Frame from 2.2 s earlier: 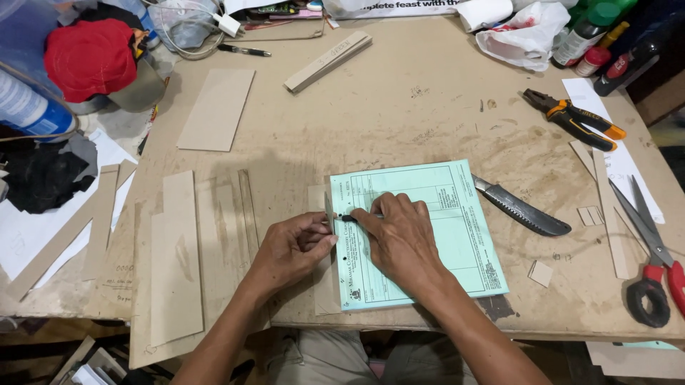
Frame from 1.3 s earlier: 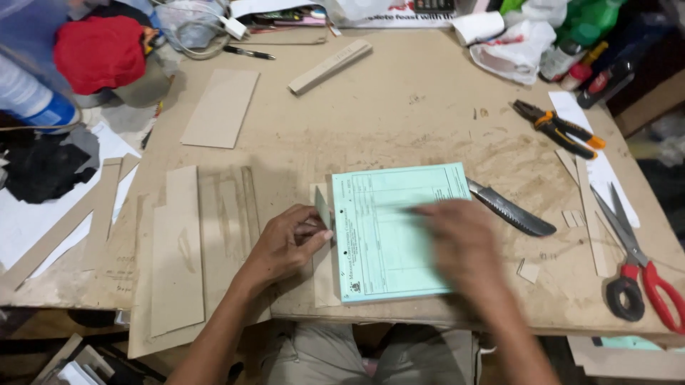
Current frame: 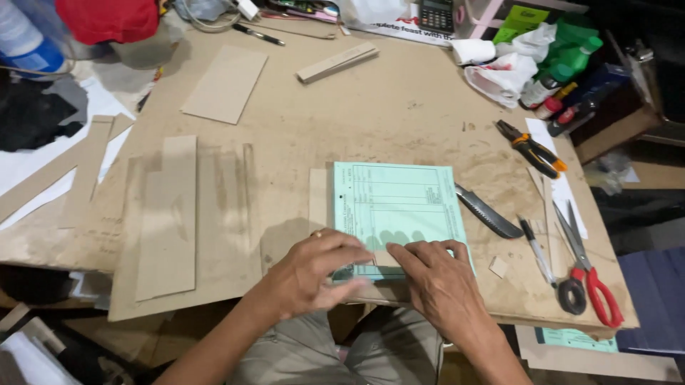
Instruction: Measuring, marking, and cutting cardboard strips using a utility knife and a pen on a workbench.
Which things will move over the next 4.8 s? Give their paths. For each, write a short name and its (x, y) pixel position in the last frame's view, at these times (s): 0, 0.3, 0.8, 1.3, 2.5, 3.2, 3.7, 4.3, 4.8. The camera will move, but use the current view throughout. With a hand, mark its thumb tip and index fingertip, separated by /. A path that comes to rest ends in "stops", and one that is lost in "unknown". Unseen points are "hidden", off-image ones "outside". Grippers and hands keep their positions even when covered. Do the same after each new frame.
grey marker pen with black tip: (537, 250) (537, 250) (534, 262) (410, 321) (399, 314) (402, 314) (404, 315) (547, 250) (550, 247)
small cardboard strip with pen marks: (380, 258) (384, 262) (380, 261) (378, 261) (379, 260) (380, 260) (380, 260) (362, 306) (436, 279)
left hand: (369, 287)/(373, 259) (358, 263)/(361, 265) (352, 258)/(354, 266) (350, 261)/(353, 265) (351, 262)/(353, 262) (351, 262)/(355, 261) (350, 261)/(356, 261) (324, 311)/(328, 308) (359, 265)/(358, 254)
right hand: (423, 270)/(390, 245) (459, 263)/(463, 232) (545, 241)/(538, 225) (387, 299)/(387, 286) (375, 290)/(379, 285) (376, 290)/(379, 284) (377, 288)/(379, 282) (555, 258)/(556, 224) (441, 294)/(433, 267)

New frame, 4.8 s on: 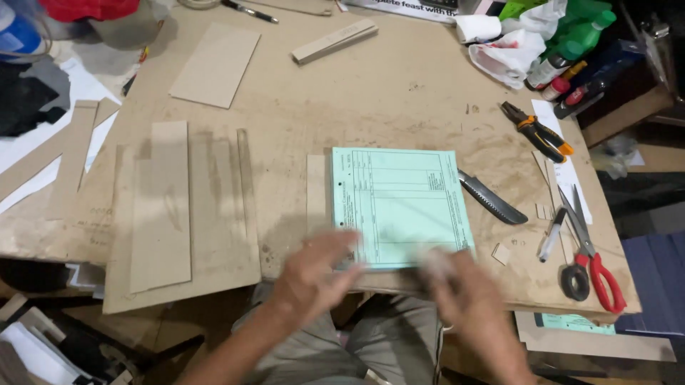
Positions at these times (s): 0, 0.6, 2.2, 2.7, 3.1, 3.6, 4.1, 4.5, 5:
small cardboard strip with pen marks: (437, 267) (471, 230) hidden hidden hidden (495, 258) (485, 247) (498, 252) (473, 262)
long cardboard strip: (171, 201) (171, 201) (171, 201) (171, 201) (171, 201) (171, 201) (172, 196) (319, 170) (383, 183)
wide rectangular cardboard piece: (144, 224) (144, 224) (144, 224) (144, 224) (144, 224) (144, 224) (138, 219) (293, 192) (377, 194)
large stained cardboard mat: (186, 217) (186, 217) (186, 217) (186, 217) (186, 217) (186, 217) (188, 215) (332, 188) (395, 196)
left hand: (358, 254)/(357, 244) (361, 202)/(334, 190) (365, 250)/(373, 224) (340, 270)/(340, 248) (337, 269)/(333, 251) (193, 226)/(143, 204) (163, 250)/(139, 231) (318, 227)/(264, 200) (354, 251)/(355, 226)
right hand: (442, 282)/(434, 255) (462, 227)/(460, 229) unknown

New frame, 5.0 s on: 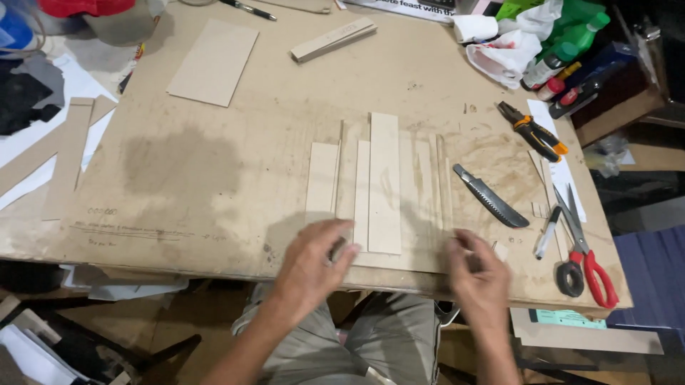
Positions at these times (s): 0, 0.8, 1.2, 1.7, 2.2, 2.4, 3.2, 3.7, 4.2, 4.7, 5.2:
small cardboard strip with pen marks: (472, 260) (409, 220) (418, 242) (396, 251) (434, 240) (428, 242) (418, 231) (407, 234) stops
long cardboard strip: (384, 182) (385, 182) (317, 181) (259, 178) (248, 189) (246, 197) (255, 188) (301, 184) (351, 179) (374, 183) (377, 186)
left hand: (355, 249)/(355, 224) (380, 234)/(373, 223) (338, 208)/(335, 205) (319, 196)/(279, 149) (283, 265)/(285, 225) (282, 260)/(226, 203) (293, 240)/(238, 194) (309, 242)/(292, 190) (346, 238)/(339, 203) (370, 229)/(359, 197) (373, 226)/(358, 195)
right hand: (450, 246)/(452, 230) (393, 257)/(386, 229) (408, 246)/(413, 219) (389, 259)/(394, 231) (433, 254)/(437, 224) (429, 259)/(428, 228) (430, 241)/(414, 228) (419, 245)/(407, 225) stops

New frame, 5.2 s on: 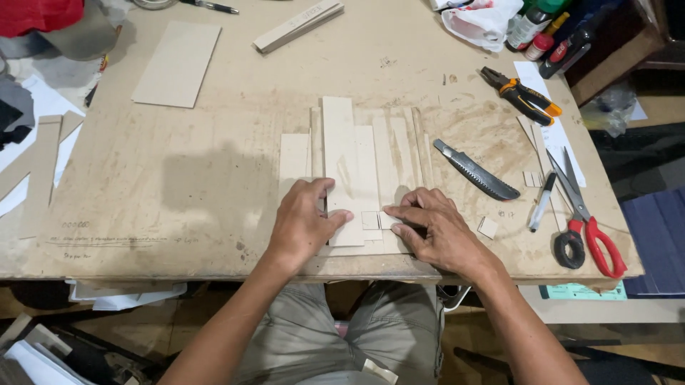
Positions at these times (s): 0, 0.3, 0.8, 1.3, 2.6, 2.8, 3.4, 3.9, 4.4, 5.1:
small cardboard strip with pen marks: (383, 220) (382, 220) (381, 221) (382, 221) (396, 169) (381, 144) (372, 133) stops
left hand: (341, 214)/(326, 184) (346, 217)/(336, 197) (351, 247)/(357, 219) (351, 248)/(357, 220) (344, 227)/(356, 196) (346, 226)/(362, 177) (348, 229)/(359, 183) (346, 224)/(359, 184) (347, 229)/(360, 184) (349, 226)/(351, 165)
right hand: (397, 229)/(384, 215) (396, 230)/(385, 214) (396, 230)/(385, 214) (394, 230)/(384, 215) (408, 179)/(398, 164) (392, 149)/(383, 136) (383, 139)/(375, 130) stops

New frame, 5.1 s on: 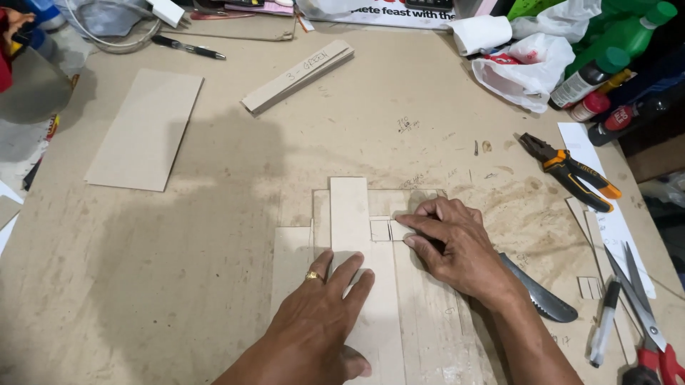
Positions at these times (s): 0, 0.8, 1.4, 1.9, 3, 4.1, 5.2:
small cardboard strip with pen marks: (394, 231) (394, 231) (394, 231) (412, 369) (410, 372) (406, 364) (409, 364)
long cardboard strip: (352, 280) (352, 278) (352, 278) (354, 294) (360, 305) stops
left hand: (366, 371)/(367, 275) (371, 373)/(369, 274) (366, 372)/(373, 273) (361, 384)/(366, 290) outside/(373, 296) outside/(372, 293) outside/(374, 291)
right hand: (410, 241)/(396, 222) (409, 242)/(395, 222) (410, 244)/(397, 223) outside/(419, 363) outside/(415, 364) outside/(412, 358) outside/(412, 358)

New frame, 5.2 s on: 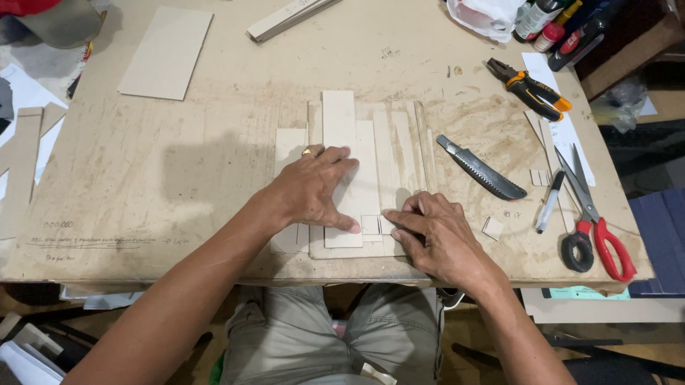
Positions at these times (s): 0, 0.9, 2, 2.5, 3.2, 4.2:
small cardboard strip with pen marks: (383, 225) (377, 132) (376, 129) (376, 130) (376, 129) (379, 145)
left hand: (350, 230)/(355, 165) (354, 230)/(356, 161) (362, 244)/(355, 161) (359, 235)/(356, 160) (357, 233)/(364, 168) (343, 234)/(351, 156)
right hand: (399, 239)/(386, 222) (388, 136)/(379, 127) (387, 137)/(377, 124) (387, 137)/(377, 124) (388, 136)/(378, 125) (394, 151)/(383, 139)

